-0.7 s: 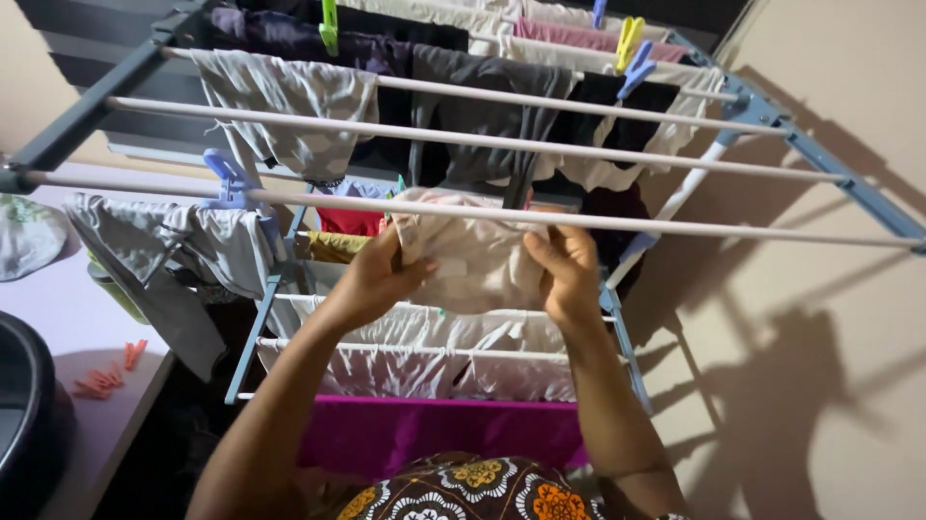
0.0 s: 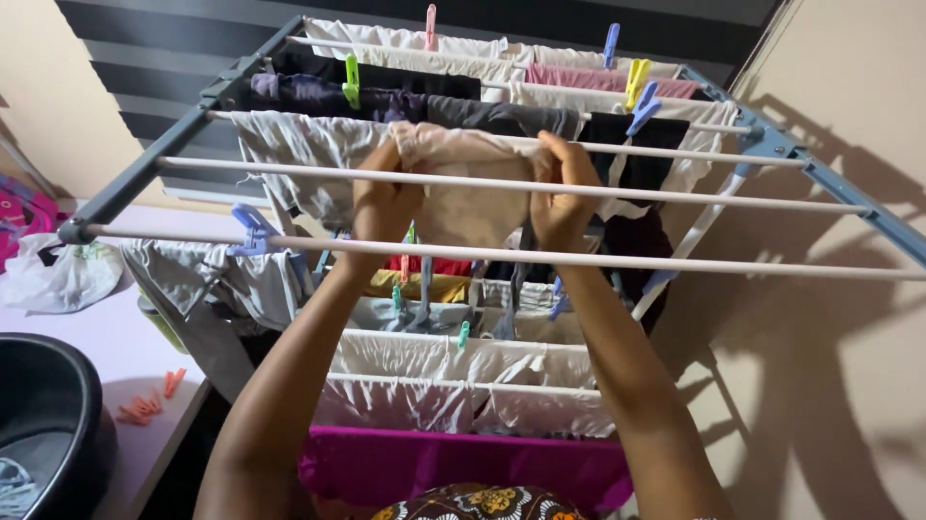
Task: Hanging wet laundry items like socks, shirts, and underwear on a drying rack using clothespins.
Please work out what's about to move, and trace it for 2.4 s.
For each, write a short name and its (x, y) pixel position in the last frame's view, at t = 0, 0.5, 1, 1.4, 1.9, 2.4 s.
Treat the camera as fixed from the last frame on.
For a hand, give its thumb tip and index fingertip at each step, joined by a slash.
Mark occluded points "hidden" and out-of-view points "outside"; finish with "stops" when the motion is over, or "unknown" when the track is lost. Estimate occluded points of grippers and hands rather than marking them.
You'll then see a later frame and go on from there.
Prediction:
pale pink underwear: (466, 181) (504, 140) (494, 163) (484, 148) (493, 213) (493, 213)
left hand: (425, 167)/(425, 153) (457, 97)/(427, 75) (466, 147)/(437, 146) (415, 153)/(410, 117) (391, 255)/(393, 217) (209, 508)/(200, 500)
right hand: (545, 159)/(543, 138) (561, 114)/(576, 98) (550, 135)/(547, 136) (520, 160)/(523, 132) (509, 220)/(521, 189) (353, 399)/(344, 392)

